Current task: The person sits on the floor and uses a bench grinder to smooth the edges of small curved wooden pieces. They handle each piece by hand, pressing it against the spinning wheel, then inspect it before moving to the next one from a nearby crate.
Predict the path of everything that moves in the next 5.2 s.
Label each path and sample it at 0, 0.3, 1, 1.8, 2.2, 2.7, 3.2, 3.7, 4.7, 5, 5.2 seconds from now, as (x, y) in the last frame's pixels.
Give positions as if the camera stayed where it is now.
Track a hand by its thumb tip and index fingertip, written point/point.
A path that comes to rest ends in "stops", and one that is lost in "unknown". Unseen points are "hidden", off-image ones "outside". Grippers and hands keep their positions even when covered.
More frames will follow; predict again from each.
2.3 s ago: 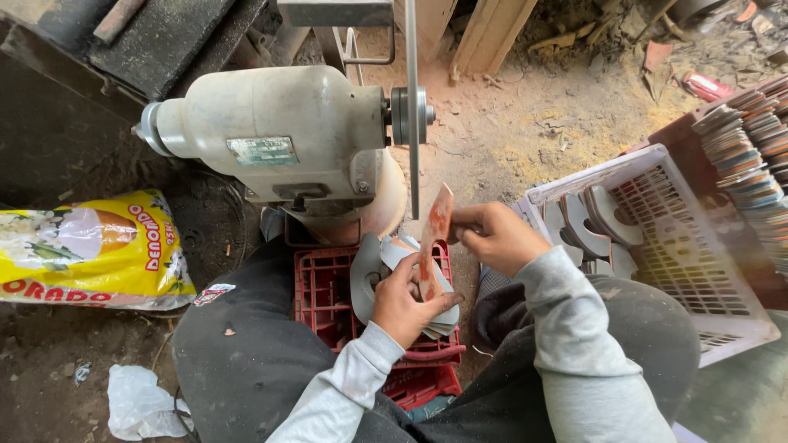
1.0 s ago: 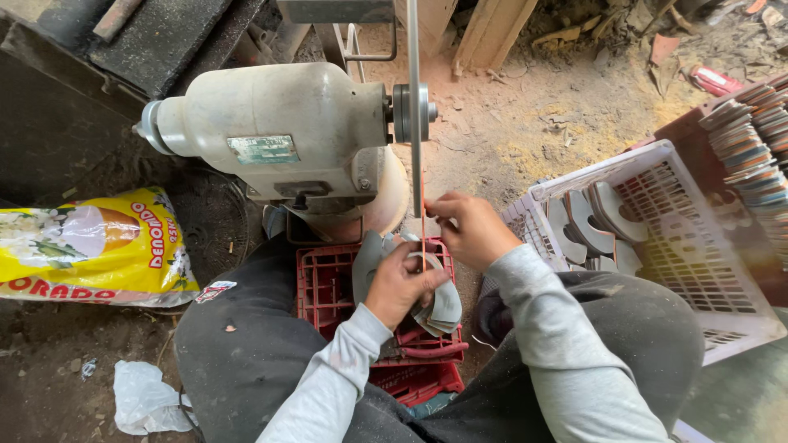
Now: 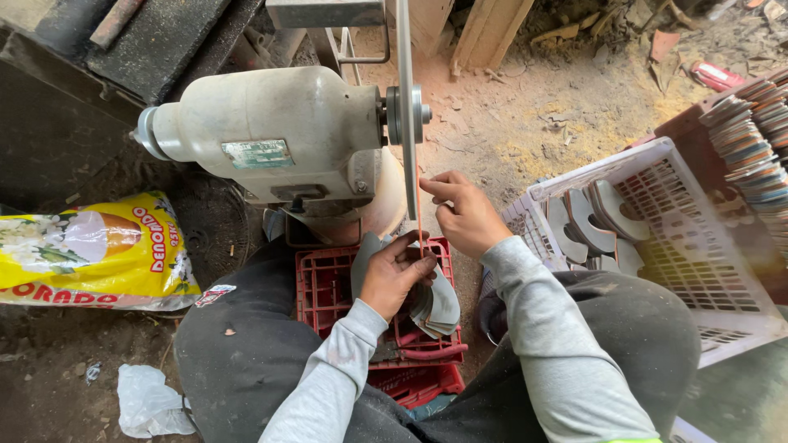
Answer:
curved wooden piece with worn orange paint: (419, 212) (432, 247) (421, 219) (421, 227) (435, 240) (421, 237) (424, 209) (442, 255) (420, 201) (424, 233) (424, 220)
left hand: (429, 262)/(425, 237) (433, 300)/(422, 265) (429, 265)/(430, 245) (429, 280)/(433, 254) (434, 301)/(432, 268) (432, 301)/(435, 275) (437, 261)/(437, 242) (455, 320)/(441, 295) (428, 247)/(437, 248) (437, 281)/(437, 271) (435, 268)/(439, 267)
right hand: (444, 206)/(422, 182) (468, 237)/(436, 223) (441, 213)/(422, 192) (444, 227)/(422, 201) (457, 234)/(437, 221) (446, 242)/(424, 222) (441, 216)/(426, 187) (463, 276)/(435, 248) (449, 210)/(423, 180) (461, 226)/(429, 208) (453, 220)/(427, 199)

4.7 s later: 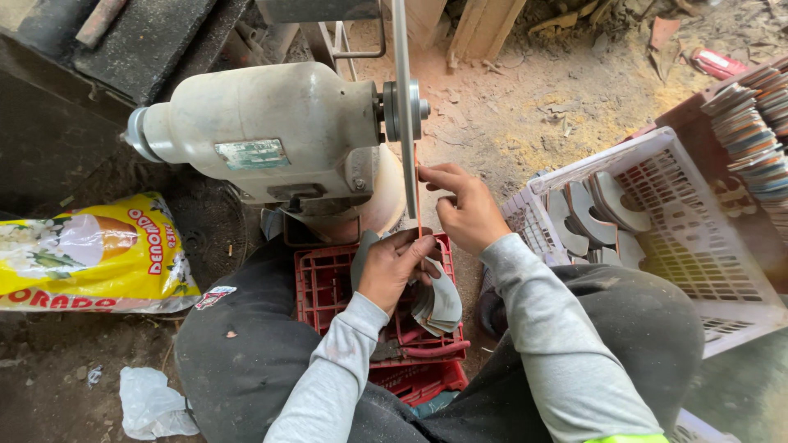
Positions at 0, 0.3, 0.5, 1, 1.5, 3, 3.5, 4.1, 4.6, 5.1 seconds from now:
curved wooden piece with worn orange paint: (417, 197) (422, 229) (422, 216) (425, 243) (419, 206) (411, 249) (422, 217) (409, 250) (428, 263) (427, 235)
left hand: (426, 244)/(435, 244) (436, 277)/(436, 267) (434, 265)/(438, 263) (439, 294)/(431, 279) (425, 243)/(435, 244) (414, 299)/(384, 271) (428, 259)/(437, 254) (402, 296)/(379, 258) (407, 302)/(394, 260) (441, 288)/(437, 271)
right hand: (447, 205)/(420, 175) (459, 221)/(427, 203) (452, 215)/(425, 195) (465, 238)/(433, 226) (434, 199)/(416, 176) (470, 262)/(462, 260) (443, 218)/(419, 191) (487, 247)/(457, 249) (477, 238)/(458, 230) (473, 198)/(449, 192)

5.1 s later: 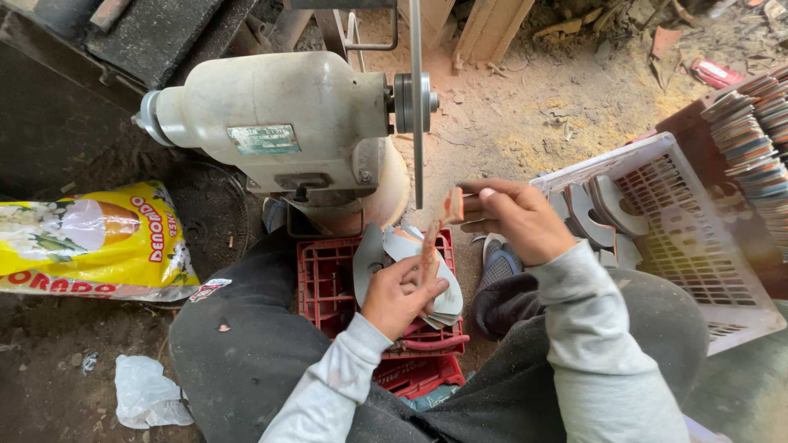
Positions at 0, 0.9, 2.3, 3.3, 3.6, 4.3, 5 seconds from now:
curved wooden piece with worn orange paint: (432, 230) (415, 249) (447, 281) stops
curved grey wooden piece: (363, 262) (363, 262) (346, 283) (438, 214) (430, 195) (431, 204) (435, 207)
left hand: (445, 283)/(441, 266) (418, 302)/(400, 272) (345, 276)/(317, 239) (440, 263)/(442, 246) (434, 242)/(437, 242) (435, 248)/(439, 247) (435, 262)/(439, 247)
right hand: (481, 194)/(456, 187) (476, 227)/(449, 226) (395, 328)/(390, 289) (442, 199)/(438, 174) (447, 188)/(427, 160) (446, 198)/(428, 172) (449, 210)/(432, 183)

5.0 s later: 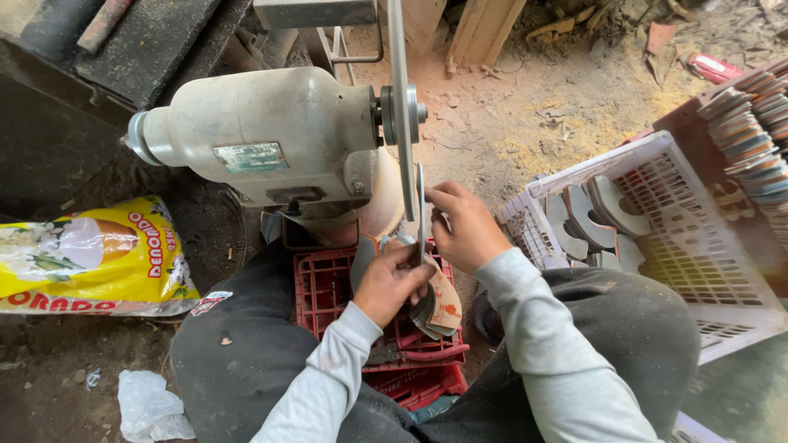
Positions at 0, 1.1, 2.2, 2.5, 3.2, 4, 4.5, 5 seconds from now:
curved grey wooden piece: (421, 218) (419, 208) (442, 278) (429, 213) (416, 236) (415, 219) (421, 227) (421, 252)
left hand: (429, 270)/(433, 255) (429, 250)/(432, 256) (454, 329)/(429, 255) (442, 269)/(436, 236) (437, 291)/(429, 258) (425, 264)/(435, 253) (438, 275)/(440, 261) (439, 315)/(417, 271)
right hand: (440, 218)/(422, 191) (441, 209)/(421, 175) (471, 260)/(462, 238) (448, 210)/(432, 188) (455, 237)/(422, 217) (444, 219)/(417, 192) (443, 215)/(423, 197) (457, 260)/(427, 244)

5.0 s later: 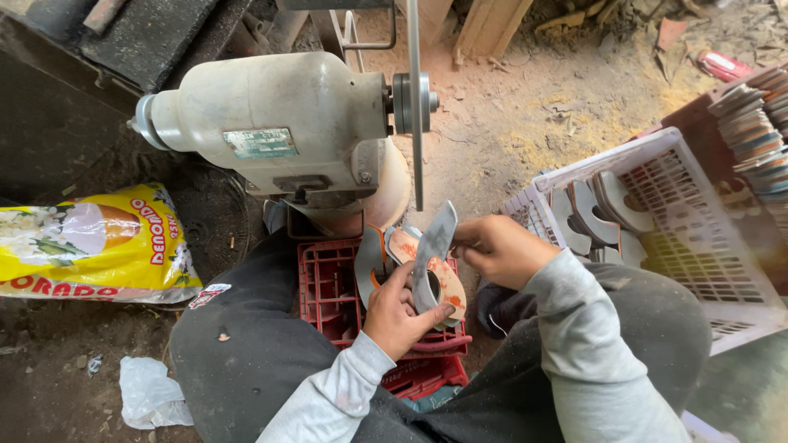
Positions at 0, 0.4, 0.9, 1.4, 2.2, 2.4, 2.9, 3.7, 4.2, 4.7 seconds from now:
curved grey wooden piece: (430, 249) (426, 222) (429, 229) (418, 221) (421, 257) (430, 227) (460, 290) (452, 288) stops
curved grey wooden piece with orange marks: (364, 263) (364, 263) (364, 263) (364, 263) (364, 263) (364, 263) (364, 263) (369, 260) (356, 258) (426, 290)
left hand: (446, 312)/(425, 268) (441, 264)/(445, 250) (453, 288)/(447, 260) (436, 262)/(443, 254) (446, 312)/(412, 260) (449, 275)/(450, 270) (463, 340)/(478, 330) (377, 271)/(356, 240) (363, 269)/(346, 248) (433, 311)/(415, 286)
right hand: (467, 257)/(437, 241) (450, 211)/(428, 186) (464, 225)/(441, 207) (448, 217)/(428, 197) (477, 233)/(456, 228) (453, 219)/(435, 196) (465, 267)/(454, 254) (431, 251)/(424, 234) (445, 256)/(446, 240) (413, 270)/(429, 259)

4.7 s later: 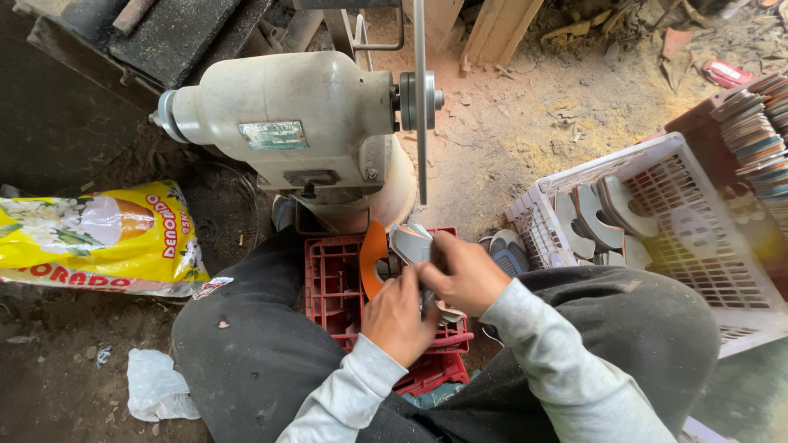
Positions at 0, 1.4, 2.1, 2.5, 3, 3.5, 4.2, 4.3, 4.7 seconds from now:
curved grey wooden piece with orange marks: (427, 281) (445, 242) (430, 213) (448, 227) (430, 222) (458, 284) (431, 197) (427, 198) (435, 238)
left hand: (435, 303)/(418, 278) (449, 301)/(438, 269) (448, 256)/(447, 246) (456, 289)/(445, 260) (446, 275)/(445, 265) (493, 346)/(463, 310) (436, 237)/(441, 242) (434, 240)/(441, 241) (444, 286)/(444, 273)
right hand: (416, 262)/(431, 252) (469, 228)/(437, 216) (452, 198)/(431, 174) (473, 215)/(455, 203) (451, 226)/(431, 192) (479, 271)/(463, 239) (457, 205)/(432, 172) (456, 207)/(429, 175) (466, 231)/(438, 216)

